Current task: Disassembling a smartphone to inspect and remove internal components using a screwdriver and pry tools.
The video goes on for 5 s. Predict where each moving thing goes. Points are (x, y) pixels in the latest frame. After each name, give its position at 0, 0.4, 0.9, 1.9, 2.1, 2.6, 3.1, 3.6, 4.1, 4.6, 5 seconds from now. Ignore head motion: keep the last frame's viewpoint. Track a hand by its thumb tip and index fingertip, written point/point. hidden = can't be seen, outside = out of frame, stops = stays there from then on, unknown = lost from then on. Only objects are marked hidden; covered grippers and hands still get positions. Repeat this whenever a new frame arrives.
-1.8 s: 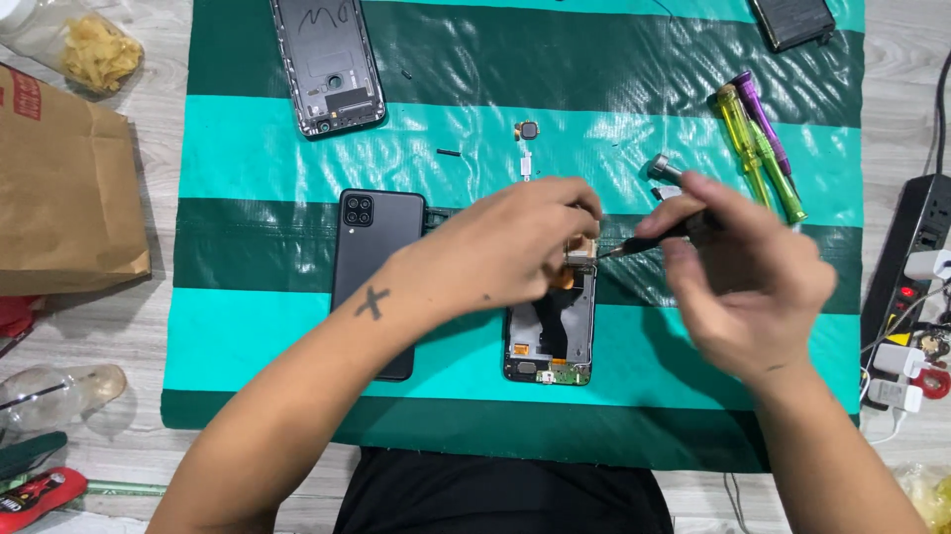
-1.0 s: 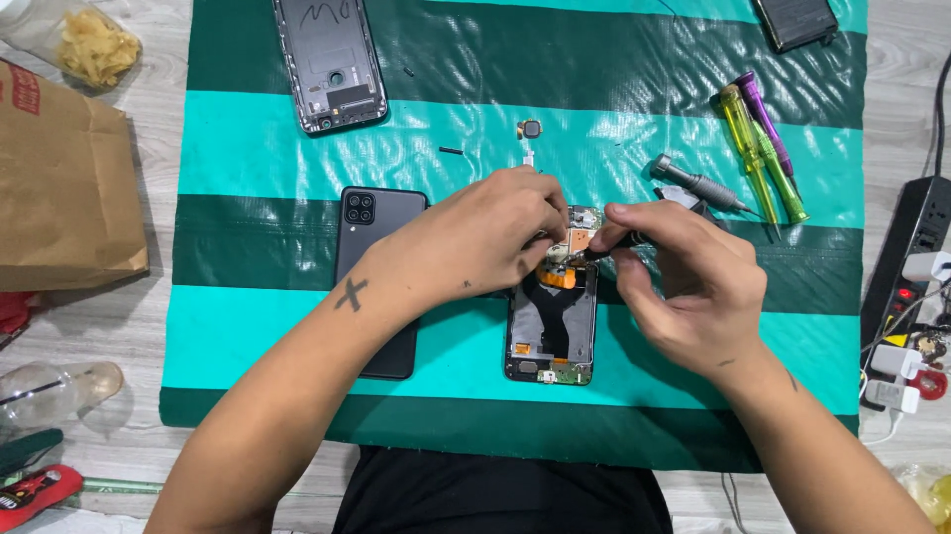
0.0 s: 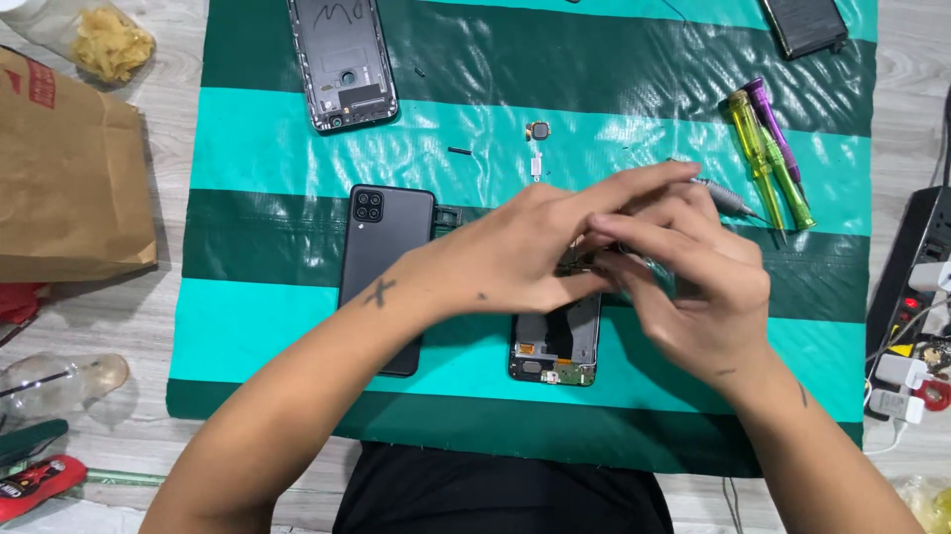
black precision screwdriver: (617, 252) (610, 251) (620, 250) (672, 224) (662, 232) (653, 236) (663, 239) (623, 271) stops
left hand: (592, 286)/(676, 167) (580, 284)/(676, 172) (569, 271)/(656, 140) (559, 267)/(545, 269) (559, 265)/(563, 252) (557, 243)/(555, 202) (540, 183)/(539, 165) (517, 180)/(508, 169) (506, 182)/(519, 168) (545, 234)/(549, 218) (551, 269)/(550, 238)
right hand: (605, 265)/(596, 223) (598, 271)/(586, 235) (609, 280)/(588, 222) (678, 228)/(698, 174) (660, 235)/(667, 180) (646, 244)/(647, 198) (660, 241)/(653, 192) (601, 277)/(596, 261) (610, 270)/(600, 254) (607, 273)/(599, 261) (591, 278)/(597, 260)

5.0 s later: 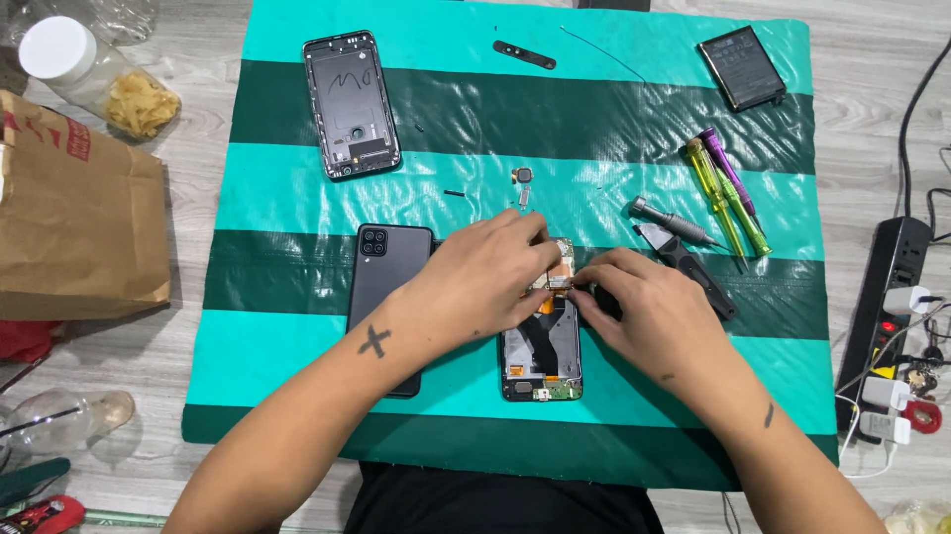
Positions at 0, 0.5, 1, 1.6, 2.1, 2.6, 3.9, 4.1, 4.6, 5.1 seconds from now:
black precision screwdriver: (602, 297) (585, 300) (582, 304) (656, 253) (629, 265) (614, 254) (614, 266) (612, 266) (618, 257) (581, 292)
left hand: (541, 291)/(539, 263) (540, 293)/(539, 271) (546, 284)/(539, 274) (548, 278)/(543, 276) (547, 279)/(546, 280) (545, 286)/(544, 278) (505, 192)/(502, 199) (505, 186)/(503, 193) (528, 279)/(532, 269) (529, 295)/(513, 294)
right hand: (578, 299)/(582, 284) (578, 292)/(579, 280) (578, 288)/(580, 278) (629, 247)/(639, 249) (607, 256)/(620, 256) (600, 270)/(622, 209) (608, 267)/(588, 244) (609, 265)/(587, 239) (612, 261)/(589, 242) (584, 305)/(572, 279)

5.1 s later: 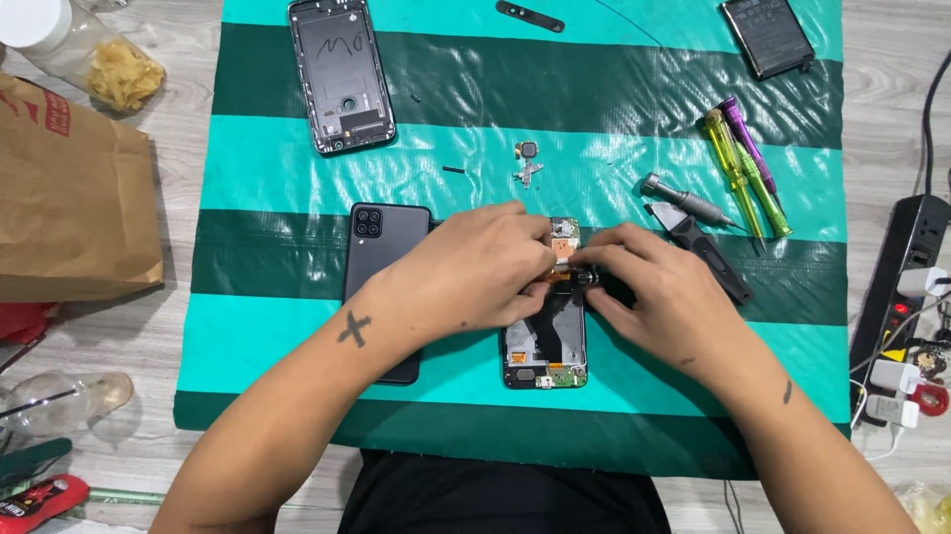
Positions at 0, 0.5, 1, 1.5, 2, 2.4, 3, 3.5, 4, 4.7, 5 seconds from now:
black precision screwdriver: (590, 277) (576, 309) (575, 319) (575, 327) (611, 299) (667, 231) (652, 276) (658, 280) (649, 278) (679, 256) (657, 257)
left hand: (535, 280)/(518, 278) (529, 269)/(503, 278) (526, 266)/(507, 277) (527, 264)/(511, 274) (526, 273)/(524, 265) (549, 287)/(535, 269) (564, 286)/(548, 265) (571, 304)/(550, 279) (561, 299)/(553, 270) (561, 306)/(568, 262) (556, 311)/(567, 235)
right hand: (593, 290)/(581, 263) (585, 317)/(570, 293) (586, 289)/(570, 282) (585, 286)/(566, 281) (605, 304)/(591, 271) (650, 242)/(663, 225) (637, 291)/(617, 267) (638, 289)/(615, 271) (640, 285)/(615, 272) (658, 263)/(642, 244) (634, 267)/(636, 236)

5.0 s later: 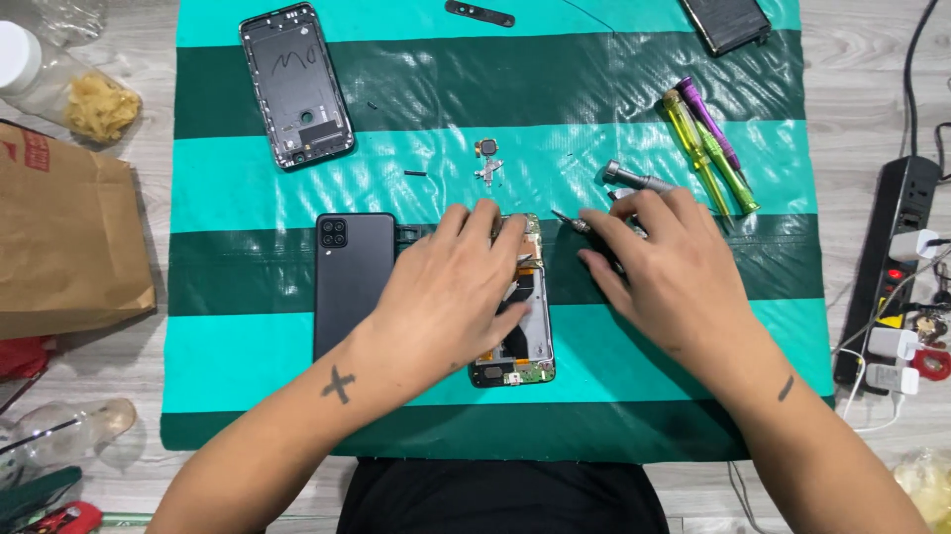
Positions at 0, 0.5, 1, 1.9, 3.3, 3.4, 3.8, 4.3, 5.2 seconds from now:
black precision screwdriver: (597, 239) (592, 329) stops
opened phone chassis with circuit board: (513, 303) (510, 300) (515, 303) (526, 297) (488, 261) (479, 264) (475, 264) (466, 286) (328, 160)
phone display panel with flex cable: hidden hidden hidden (458, 363) (458, 363) (458, 363) (472, 320) (494, 296) (481, 274)
left hand: (516, 302)/(515, 226) (522, 276)/(478, 216) (513, 275)/(510, 202) (573, 311)/(539, 174) (539, 251)/(470, 145) (530, 247)/(462, 140) (515, 246)/(458, 133) (487, 274)/(455, 133) (297, 115)/(282, 8)
right hand: (588, 252)/(586, 220) (550, 304)/(571, 295) (579, 278)/(573, 288) (587, 261)/(580, 275) (512, 351)/(502, 302) (511, 360)/(519, 283) (505, 360)/(502, 256) (499, 361)/(508, 249) (521, 355)/(497, 340)

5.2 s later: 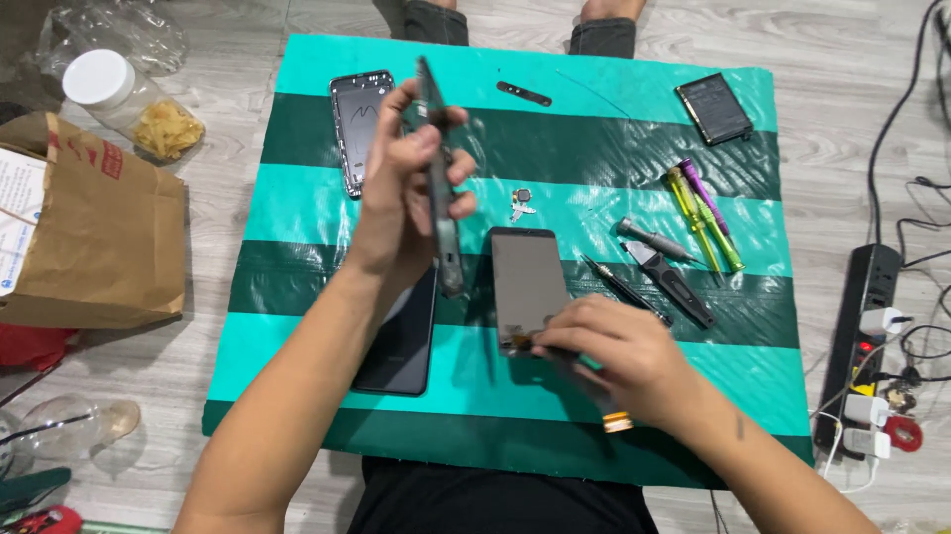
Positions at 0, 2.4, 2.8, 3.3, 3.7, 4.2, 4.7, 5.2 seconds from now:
opened phone chassis with circuit board: (438, 178) (533, 320) stops
dark smartphone with quad camera: (401, 326) (411, 278) (383, 260) (331, 247) (463, 270) (496, 280) (482, 268) (483, 279)
phone display panel with flex cable: (530, 289) (710, 96) stops
black SIM card tray: (453, 254) (453, 254) hidden hidden hidden (551, 294) (546, 285) (549, 281)
left hand: (431, 142)/(420, 71) (439, 283)/(387, 213) (389, 267)/(389, 197) (338, 246)/(361, 171) (473, 315)/(483, 201) (509, 329)/(526, 215) (496, 316)/(502, 199) (495, 322)/(506, 210)
right hand: (562, 359)/(545, 340) (781, 175)/(779, 233) (591, 260)/(603, 250) (576, 273)/(581, 262) (561, 302)/(554, 261) (572, 306)/(568, 284) (577, 295)/(576, 282) (581, 289)/(580, 276)

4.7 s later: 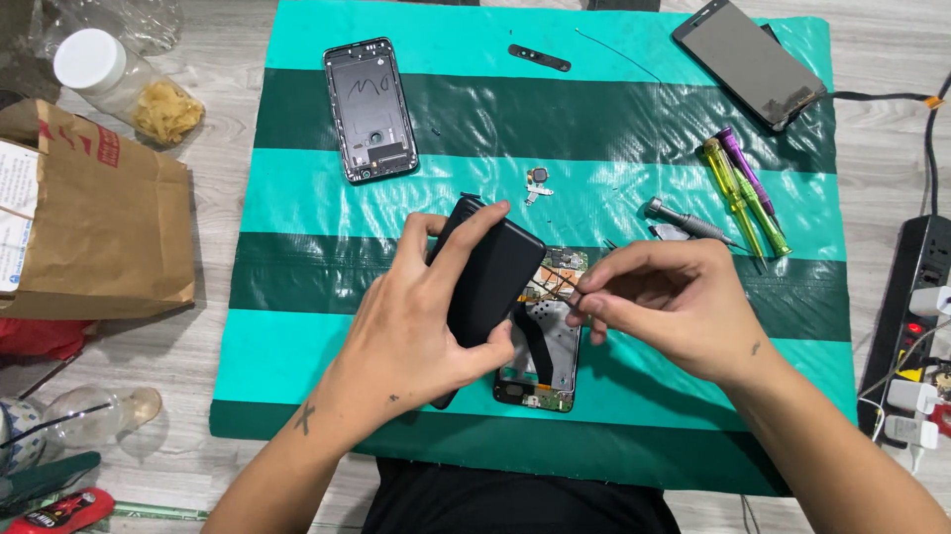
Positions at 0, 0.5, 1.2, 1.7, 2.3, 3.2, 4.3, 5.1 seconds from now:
black precision screwdriver: (611, 245) (611, 245) (611, 245) (611, 245) (611, 245) (611, 245) (642, 282) (639, 261)
dark smartphone with quad camera: (478, 297) (480, 309) (477, 330) (484, 351) (451, 315) (431, 80) (446, 71) (402, 66)
black SIM card tray: (556, 291) (559, 286) (558, 299) (566, 317) (671, 237) (637, 143) hidden hidden
left hand: (499, 334)/(502, 205) (498, 342)/(508, 215) (495, 350)/(521, 240) (505, 366)/(547, 274) (471, 323)/(482, 213) (460, 30)/(430, 27) (462, 47)/(433, 5) (486, 143)/(478, 99)
right hand: (591, 308)/(589, 293) (595, 302)/(593, 286) (593, 311)/(588, 302) (577, 330)/(583, 320) (719, 234)/(740, 216) (653, 231)/(650, 206) (633, 304)/(650, 288) (652, 281)/(637, 248)

